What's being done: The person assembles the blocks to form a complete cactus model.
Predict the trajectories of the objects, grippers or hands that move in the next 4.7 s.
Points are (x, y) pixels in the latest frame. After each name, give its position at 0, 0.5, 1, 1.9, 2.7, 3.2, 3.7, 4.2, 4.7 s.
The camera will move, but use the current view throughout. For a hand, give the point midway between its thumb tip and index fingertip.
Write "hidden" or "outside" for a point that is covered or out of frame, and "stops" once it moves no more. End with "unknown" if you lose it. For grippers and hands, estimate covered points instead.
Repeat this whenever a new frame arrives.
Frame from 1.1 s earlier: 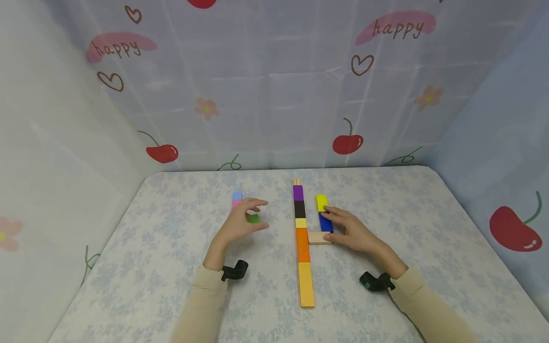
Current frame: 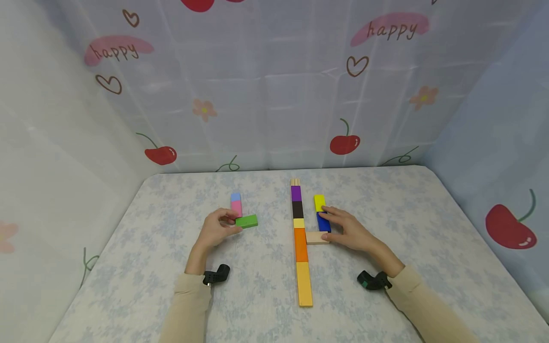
green rectangular block: (247, 221) (247, 221) (247, 221) (256, 220) (280, 218) stops
left hand: (242, 222) (243, 224) (242, 225) (251, 220) (275, 218) (277, 219) (278, 219) (277, 216) (247, 200)

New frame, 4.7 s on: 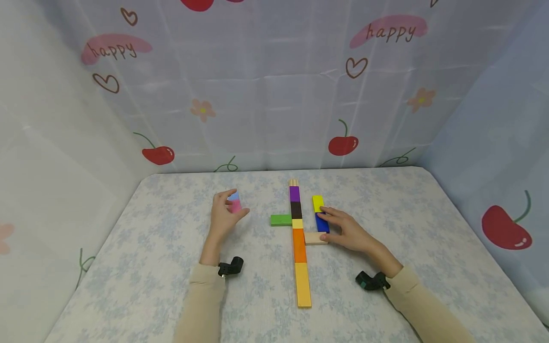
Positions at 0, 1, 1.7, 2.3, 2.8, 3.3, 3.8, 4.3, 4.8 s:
pink rectangular block: (236, 208) (239, 208) (239, 208) (254, 203) (269, 203) stops
left hand: (246, 200) (241, 208) (240, 209) (254, 204) (269, 204) stops

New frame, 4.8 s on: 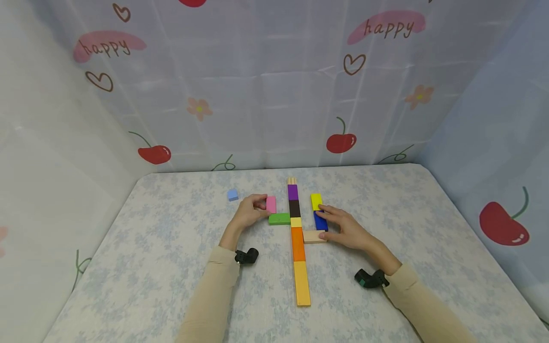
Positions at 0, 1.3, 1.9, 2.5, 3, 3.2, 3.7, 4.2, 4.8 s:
small light blue block: (232, 194) (232, 194) (233, 194) (234, 193) (259, 186) (265, 185) (271, 190) stops
left hand: (271, 204) (232, 193) (233, 194) (235, 192) (259, 186) (265, 187) (271, 190) stops

